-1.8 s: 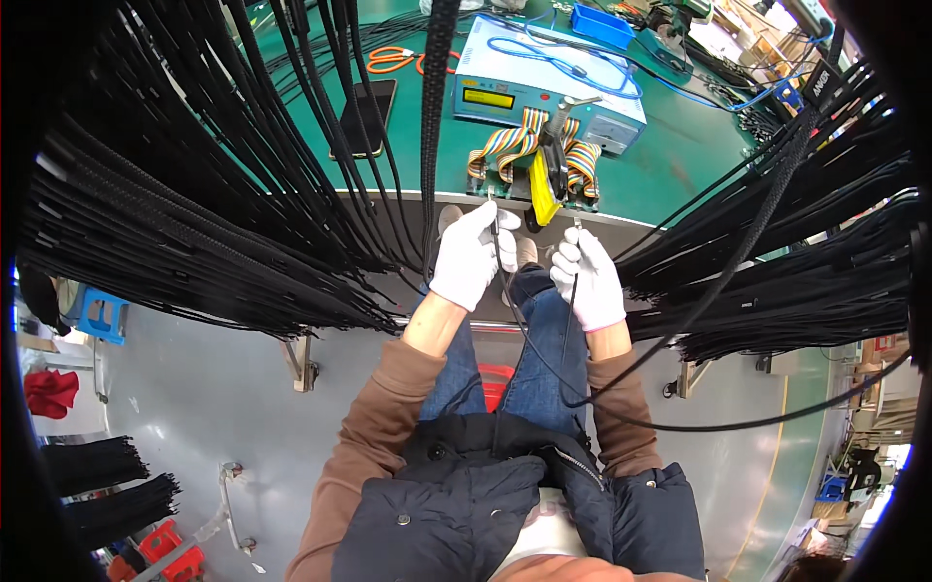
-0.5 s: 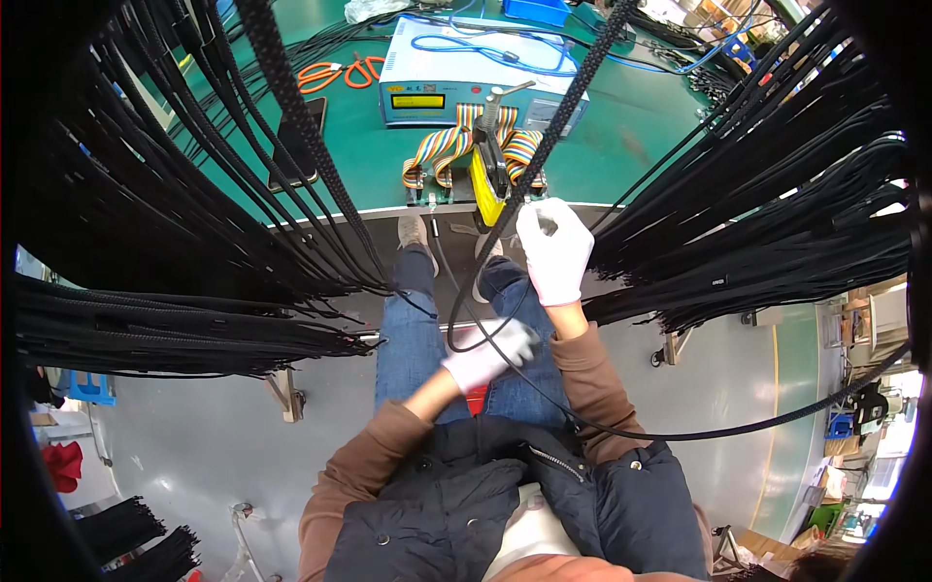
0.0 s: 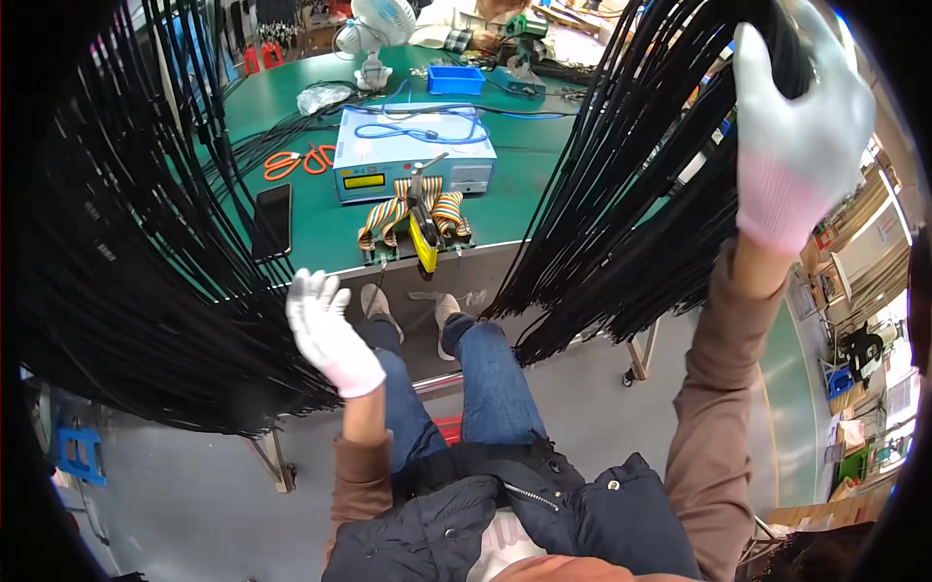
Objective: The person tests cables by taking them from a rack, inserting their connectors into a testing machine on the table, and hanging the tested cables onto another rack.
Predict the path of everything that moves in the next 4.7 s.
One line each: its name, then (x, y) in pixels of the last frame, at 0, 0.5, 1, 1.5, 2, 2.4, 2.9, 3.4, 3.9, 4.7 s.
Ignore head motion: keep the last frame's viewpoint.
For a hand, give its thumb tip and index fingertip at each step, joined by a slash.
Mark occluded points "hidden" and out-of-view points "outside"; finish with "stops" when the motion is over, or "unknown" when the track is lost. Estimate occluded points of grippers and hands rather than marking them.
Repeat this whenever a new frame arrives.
black braided cable: (379, 285) (181, 411) (210, 440) (212, 454) hidden hidden hidden hidden hidden hidden
black braided cable: hidden (553, 128) (555, 147) (553, 158) (605, 365) (569, 277) (592, 263) (608, 265) (598, 259) (465, 239)
left hand: (302, 307)/(302, 274) (470, 239)/(466, 202) (372, 276)/(377, 271) (392, 321)/(402, 324) (437, 342)/(438, 325) (433, 345)/(413, 306) (407, 326)/(396, 300) (387, 283)/(406, 288) (380, 274)/(401, 273) (505, 405)/(514, 395)
right hand: (757, 52)/(770, 23) (751, 23)/(766, 18) (475, 256)/(466, 261) (460, 288)/(452, 282) (457, 385)/(447, 369) (446, 311)/(433, 311) (450, 292)/(436, 294) (467, 277)/(452, 280) (461, 277)/(458, 279) (461, 262)/(468, 261)

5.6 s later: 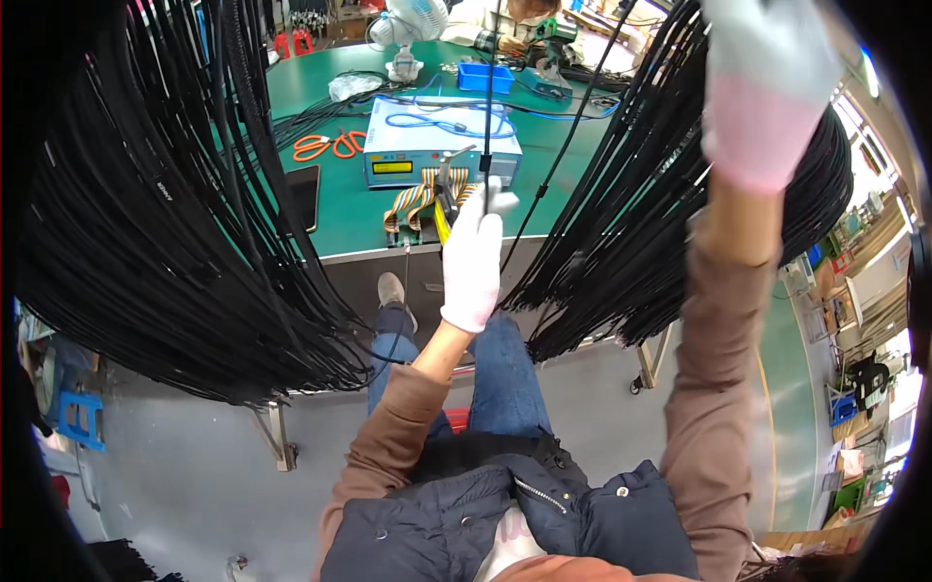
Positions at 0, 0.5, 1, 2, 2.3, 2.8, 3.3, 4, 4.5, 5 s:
black braided cable: (266, 288) (253, 280) (303, 249) hidden hidden hidden hidden hidden hidden hidden
black braided cable: (488, 131) (535, 149) (524, 183) (613, 257) (612, 261) (610, 266) (592, 282) (410, 269) (437, 320) (325, 330)
left hand: (495, 227)/(495, 194) (407, 252)/(418, 253) (464, 330)/(475, 337) (428, 273)/(436, 270) (423, 258)/(428, 267) (420, 251)/(417, 261) (509, 376)/(517, 365) (476, 244)/(476, 210) (412, 253)/(419, 252) (457, 302)/(461, 318)
right hand: (665, 18)/outside (491, 247)/(480, 250) (483, 293)/(472, 285) (498, 262)/(485, 260) (492, 262)/(482, 260) (495, 260)/(493, 256) (499, 250)/(503, 249) (761, 30)/(776, 6) (497, 253)/(489, 250) (509, 254)/(495, 250)

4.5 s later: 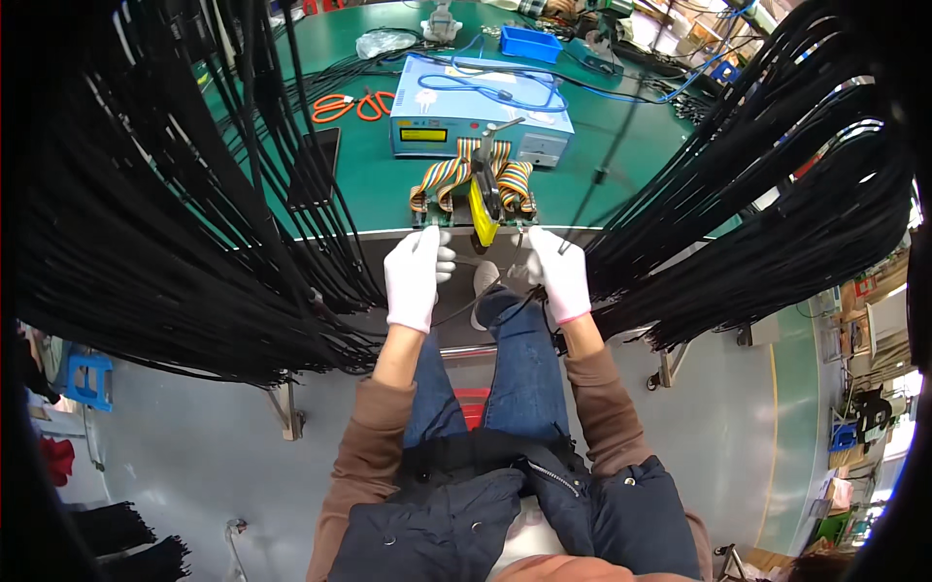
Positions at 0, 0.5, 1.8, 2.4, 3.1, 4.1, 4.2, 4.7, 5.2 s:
black braided cable: (454, 313) (331, 316) hidden hidden hidden hidden hidden hidden hidden
black braided cable: (601, 172) (591, 160) (657, 257) (664, 272) (584, 451) (443, 322) (445, 318) (307, 323) hidden
black braided cable: hidden hidden hidden hidden hidden (573, 117) (585, 112) (605, 148) (609, 192)
left hand: (430, 235)/(438, 234) (477, 291)/(480, 308) (440, 247)/(455, 248) (434, 236)/(451, 234) (480, 315)/(472, 271) (395, 229)/(409, 216) (402, 227)/(418, 222) (440, 254)/(459, 274) (486, 306)/(494, 309)
right hand: (525, 240)/(517, 236) (540, 244)/(523, 237) (527, 248)/(513, 250) (520, 244)/(525, 246) (633, 205)/(639, 192) (685, 78)/(737, 46) (557, 180)/(572, 151) (524, 250)/(513, 256) (508, 358)/(491, 345)

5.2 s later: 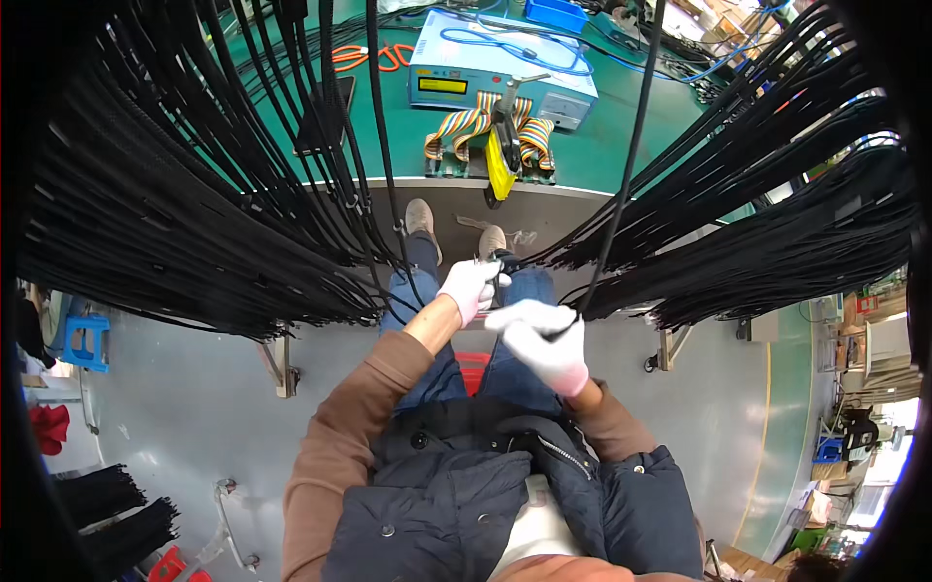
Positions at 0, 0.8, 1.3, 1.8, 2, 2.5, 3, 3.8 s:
black braided cable: (631, 160) (669, 220) (663, 211) (666, 212) (662, 217) (668, 219) (493, 224) (478, 262)
left hand: (494, 265)/(502, 269) (453, 207)/(453, 208) (452, 189)/(449, 196) (451, 187)/(447, 196) (445, 189)/(445, 193) (486, 282)/(494, 275) (367, 214)/(368, 182) (438, 185)/(448, 191)
right hand: (517, 316)/(499, 301) (538, 212)/(525, 204) (525, 214)/(523, 206) (541, 205)/(542, 198) stops

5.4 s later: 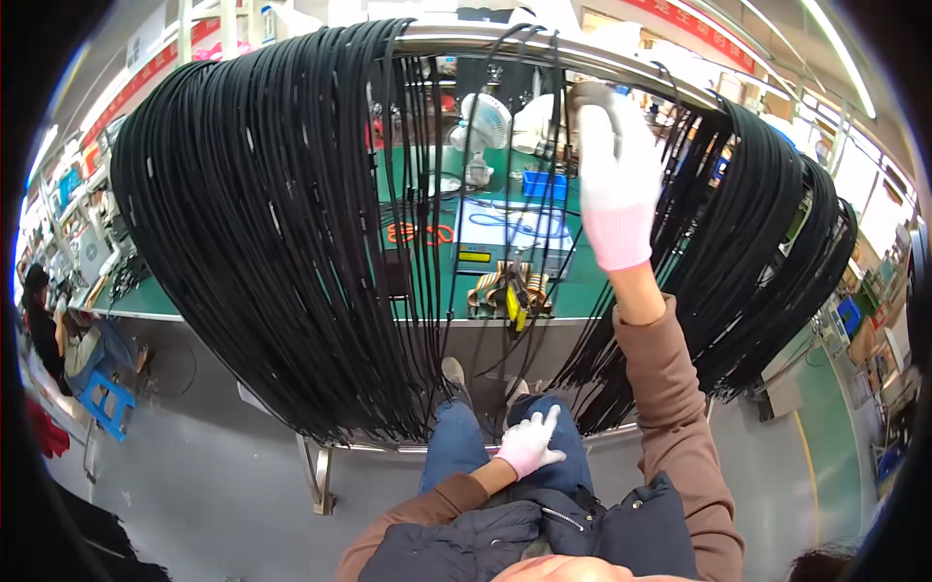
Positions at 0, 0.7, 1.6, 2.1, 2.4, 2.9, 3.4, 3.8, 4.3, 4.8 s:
black braided cable: hidden (599, 159) (558, 200) (588, 256) (615, 297) (630, 318) (656, 323) (649, 317) (672, 319) (659, 337)
left hand: (558, 448)/(553, 409) (562, 470)/(567, 442) (547, 275)/(533, 244) (507, 400)/(520, 411) (517, 393)/(523, 389) (506, 380)/(508, 370) (493, 346)/(498, 343) (488, 331)/(484, 338) (487, 326)/(491, 337) (478, 338)/(487, 339)
right hand: (576, 119)/(583, 101) (789, 88)/(784, 111) (672, 103)/(673, 77) (517, 381)/(506, 372) (535, 435)/(519, 423) (543, 349)/(532, 349) (548, 342)/(539, 342) (546, 342)/(539, 342) (541, 346)/(542, 348) (550, 334)/(553, 337)

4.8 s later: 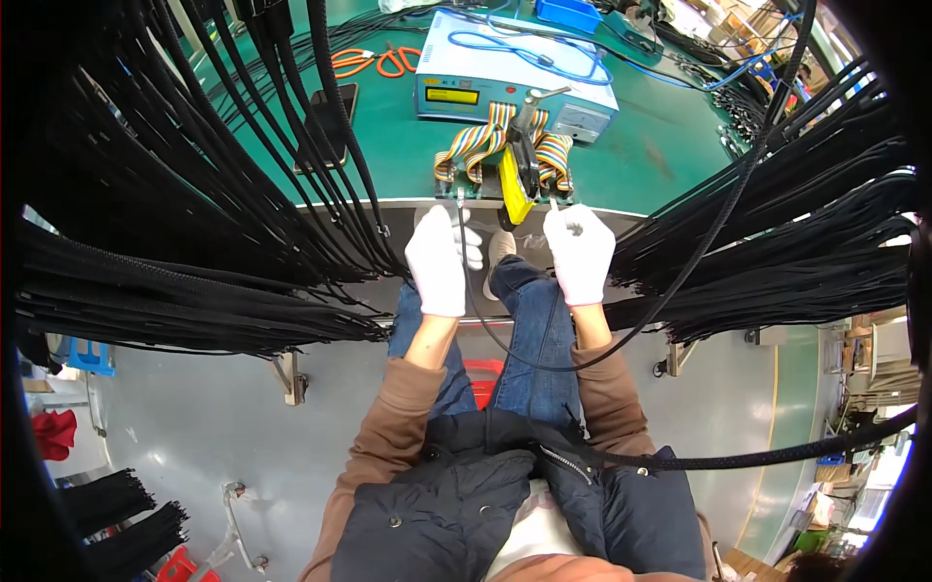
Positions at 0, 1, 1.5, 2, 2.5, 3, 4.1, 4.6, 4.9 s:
black braided cable: (696, 259) (526, 247) (376, 241) (320, 247) (359, 279) stops
black braided cable: hidden hidden (679, 86) (627, 97) (614, 138) (713, 248) (791, 246) (772, 280) (764, 283)
left hand: (446, 216)/(459, 219) (435, 255)/(449, 226) (550, 234)/(554, 210) (454, 203)/(470, 210) (496, 276)/(507, 280) (508, 295)/(517, 289) (451, 212)/(482, 217) (448, 202)/(478, 201) (446, 204)/(477, 204)

